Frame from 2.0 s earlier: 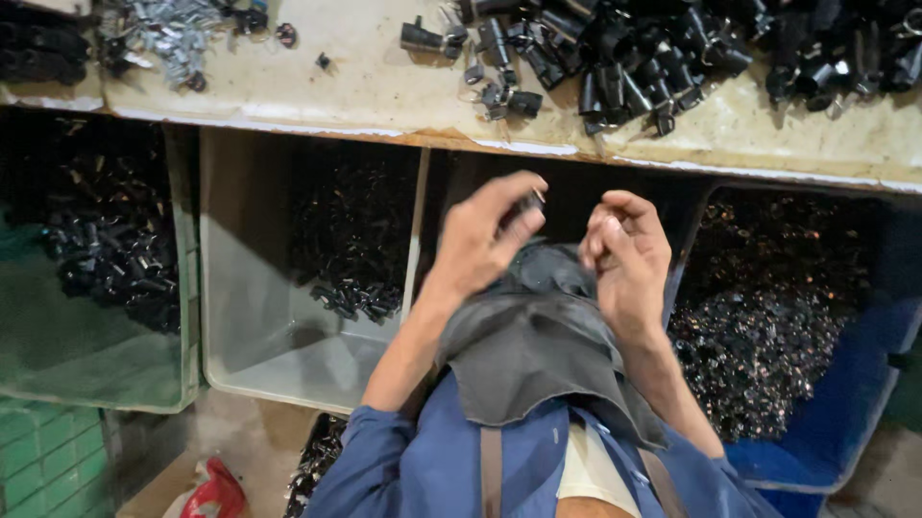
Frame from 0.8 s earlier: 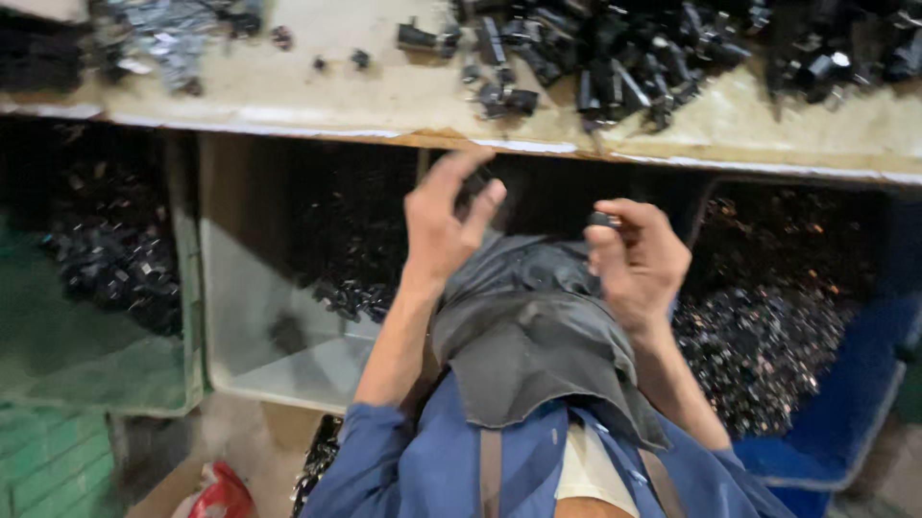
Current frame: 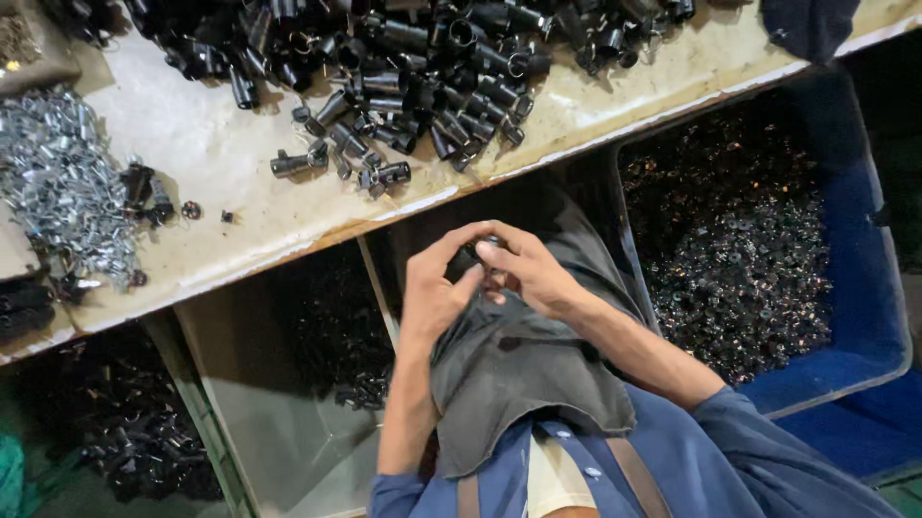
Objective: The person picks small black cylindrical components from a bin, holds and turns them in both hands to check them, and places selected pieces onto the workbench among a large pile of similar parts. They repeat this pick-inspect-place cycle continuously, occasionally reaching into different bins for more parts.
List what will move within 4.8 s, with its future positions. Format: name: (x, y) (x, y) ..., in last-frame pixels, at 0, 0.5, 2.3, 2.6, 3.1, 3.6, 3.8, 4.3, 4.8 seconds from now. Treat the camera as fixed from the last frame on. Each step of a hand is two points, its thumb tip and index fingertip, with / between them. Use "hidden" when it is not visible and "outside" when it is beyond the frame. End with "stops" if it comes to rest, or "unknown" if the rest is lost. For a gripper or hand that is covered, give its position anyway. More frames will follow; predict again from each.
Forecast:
black cylindrical lock housing: (467, 258) (271, 181) (276, 156) (291, 144) (292, 146) (310, 144) (316, 147) (323, 171) (309, 187)
handful of small contact caps: hidden hidden hidden hidden hidden hidden hidden (670, 244) (694, 228)
left hand: (482, 264)/(481, 225) (282, 143)/(255, 132) (278, 102)/(247, 94) (306, 104)/(262, 75) (309, 106)/(271, 83) (325, 101)/(293, 81) (330, 106)/(301, 85) (343, 123)/(307, 106) (323, 148)/(285, 133)
right hand: (483, 245)/(467, 237) (609, 45)/(643, 18) outside (661, 200)/(696, 195) (619, 217)/(673, 185) (634, 192)/(639, 192) (643, 200)/(649, 189) (663, 206)/(658, 193) (707, 208)/(702, 191)

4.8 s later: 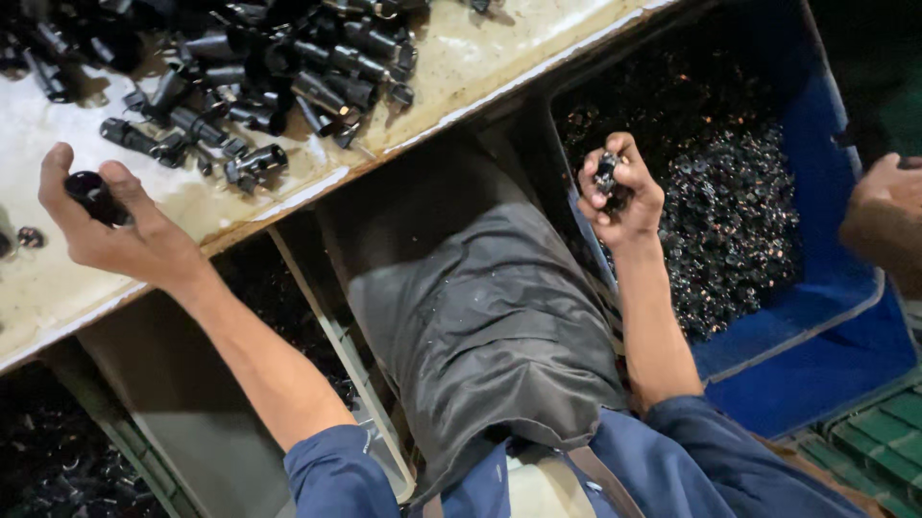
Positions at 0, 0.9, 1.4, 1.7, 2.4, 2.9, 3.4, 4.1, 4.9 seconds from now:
black cylindrical lock housing: (97, 197) (436, 307) (421, 308) hidden hidden hidden hidden hidden hidden
handful of small contact caps: (609, 181) (487, 289) (485, 304) (476, 305) (482, 282) (470, 296) (474, 295) (491, 289) (473, 310)
black cylindrical lock housing: (265, 160) (265, 160) (265, 160) (265, 160) (330, 268) (433, 297) (409, 314) hidden hidden
black cylindrical lock housing: hidden hidden hidden hidden hidden hidden hidden (226, 134) (419, 320)
left hand: (93, 143)/(41, 129) (465, 315)/(437, 255) (416, 299)/(427, 292) (271, 299)/(267, 287) (321, 276)/(329, 236) (431, 314)/(423, 271) (399, 318)/(405, 303) (240, 97)/(174, 101) (443, 315)/(414, 272)
right hand: (620, 158)/(614, 138) (456, 301)/(448, 290) (468, 275)/(459, 278) (472, 287)/(449, 282) (477, 272)/(462, 258) (438, 304)/(442, 286) (443, 283)/(437, 281) (488, 288)/(469, 260) (444, 312)/(439, 297)

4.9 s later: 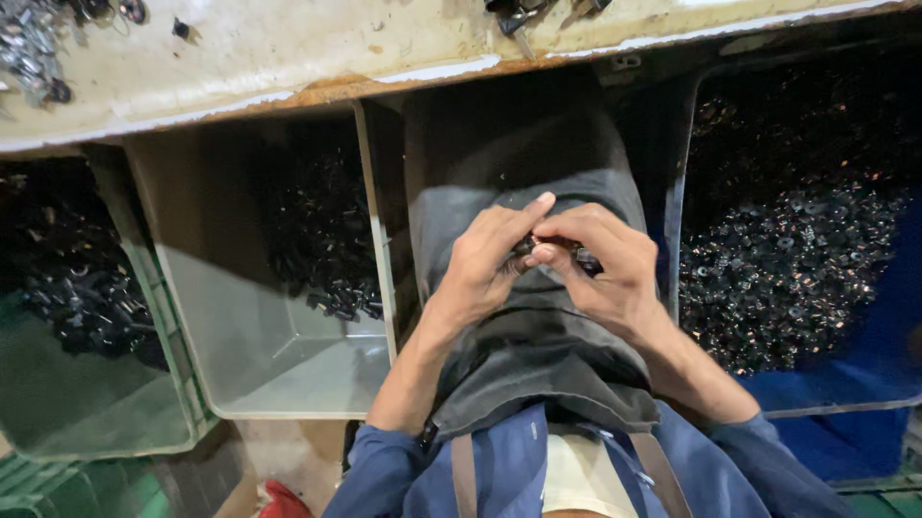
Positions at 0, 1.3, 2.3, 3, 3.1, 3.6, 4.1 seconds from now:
handful of small contact caps: (582, 259) (575, 257) (592, 241) (600, 236) (614, 242) (585, 236) (586, 237)
black cylindrical lock housing: hidden hidden outside (544, 213) (538, 221) (524, 224) hidden
left hand: (543, 254)/(542, 196) (543, 256)/(540, 190) outside (559, 232)/(559, 192) (549, 238)/(553, 195) (526, 230)/(530, 207) (387, 175)/(409, 184)
right hand: (546, 251)/(552, 233) (539, 238)/(542, 230) (596, 212)/(569, 194) (580, 233)/(582, 216) (567, 238)/(583, 218) (546, 223)/(541, 217) (568, 231)/(557, 211)

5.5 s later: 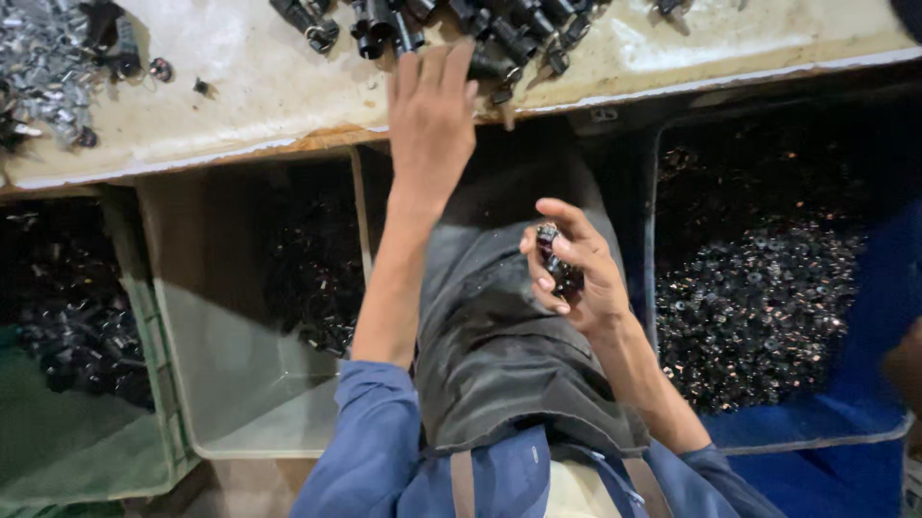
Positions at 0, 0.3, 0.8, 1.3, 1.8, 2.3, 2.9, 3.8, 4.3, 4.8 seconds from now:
handful of small contact caps: (556, 259) (565, 266) (571, 273) (547, 275) (531, 273) (536, 281) (537, 296) (575, 276) (565, 290) (552, 286)
black cylindrical lock housing: (487, 65) (477, 99) (492, 259) (497, 265) (488, 267) hidden hidden hidden hidden hidden
black cylindrical lock housing: hidden hidden hidden (465, 35) (465, 35) (465, 35) (429, 50) (515, 270) (514, 273) (349, 258)
left hand: (475, 88)/(467, 40) (478, 127)/(453, 86) (507, 271)/(499, 240) (507, 274)/(507, 237) (497, 272)/(500, 247) (389, 200)/(391, 176) (412, 48)/(411, 17) (528, 284)/(537, 229) (528, 283)/(536, 229) (326, 230)/(342, 235)
right hand: (565, 248)/(550, 213) (575, 244)/(556, 222) (545, 273)/(548, 253) (511, 262)/(514, 251) (505, 261)/(505, 256) (531, 255)/(521, 244) (533, 259)/(514, 245) (525, 273)/(529, 255) (533, 266)/(541, 262) (549, 250)/(528, 245)

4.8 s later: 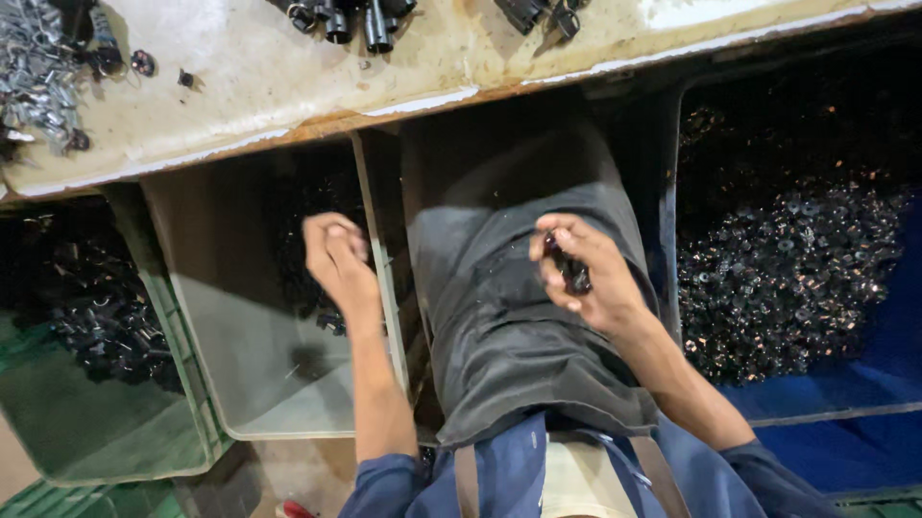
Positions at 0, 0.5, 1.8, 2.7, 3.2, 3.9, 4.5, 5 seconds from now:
handful of small contact caps: (569, 268) (582, 264) (584, 253) (596, 255) (588, 251) (570, 256) (541, 255) (520, 253)
black cylindrical lock housing: (519, 13) outside (532, 249) hidden hidden hidden hidden hidden
black cylindrical lock housing: hidden hidden hidden outside (520, 221) (467, 252) (504, 247) (444, 248)
left hand: (332, 220)/(349, 224) (510, 15)/outside (541, 257)/(539, 215) (511, 0)/outside (540, 240)/(541, 196) (475, 240)/(479, 238) (490, 218)/(503, 235) (431, 230)/(445, 242)
right hand: (565, 229)/(543, 224) (589, 238)/(579, 223) (553, 236)/(549, 233) (607, 220)/(586, 215) (592, 220)/(581, 209) (558, 212)/(541, 201) (519, 253)/(531, 252) (485, 265)/(480, 245)

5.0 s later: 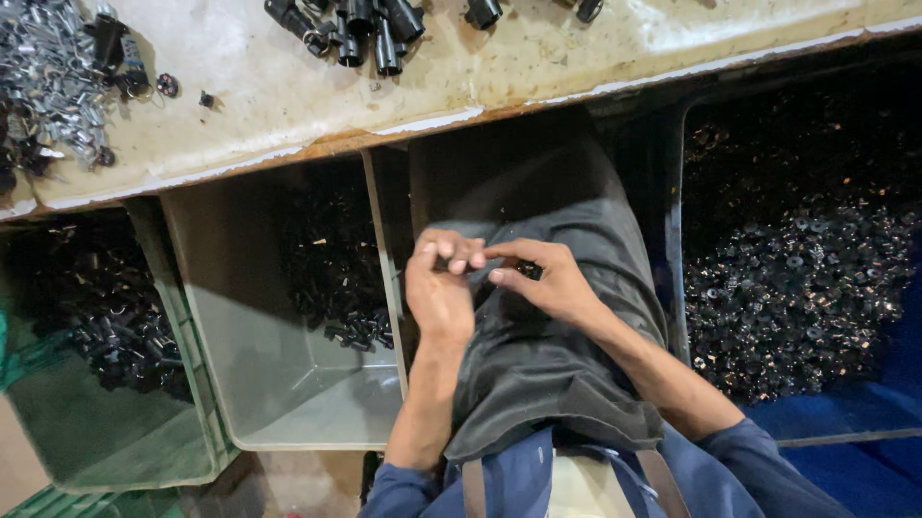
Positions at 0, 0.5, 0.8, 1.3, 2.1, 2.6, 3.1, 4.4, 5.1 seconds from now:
handful of small contact caps: (527, 269) (572, 257) hidden hidden (578, 235) (597, 268) (576, 261) (579, 120) (585, 241)
black cylindrical lock housing: (452, 263) (513, 239) (541, 185) (557, 128) (509, 224) (539, 256) (511, 263) hidden hidden
black cylindrical lock housing: hidden hidden hidden hidden hidden hidden hidden (510, 9) (471, 218)
left hand: (440, 246)/(453, 258) (503, 213)/(514, 228) (556, 179)/(562, 167) (565, 119)/(584, 122) (533, 232)/(531, 198) (546, 273)/(548, 214) (527, 266)/(531, 232) (498, 22)/outside (467, 225)/(482, 189)
right hand: (493, 280)/(488, 260) (533, 253)/(544, 263) (571, 212)/(574, 226) (573, 169)/(573, 176) (592, 229)/(584, 201) (547, 266)/(568, 244) (534, 257)/(528, 249) (576, 101)/(579, 72) (591, 250)/(584, 220)

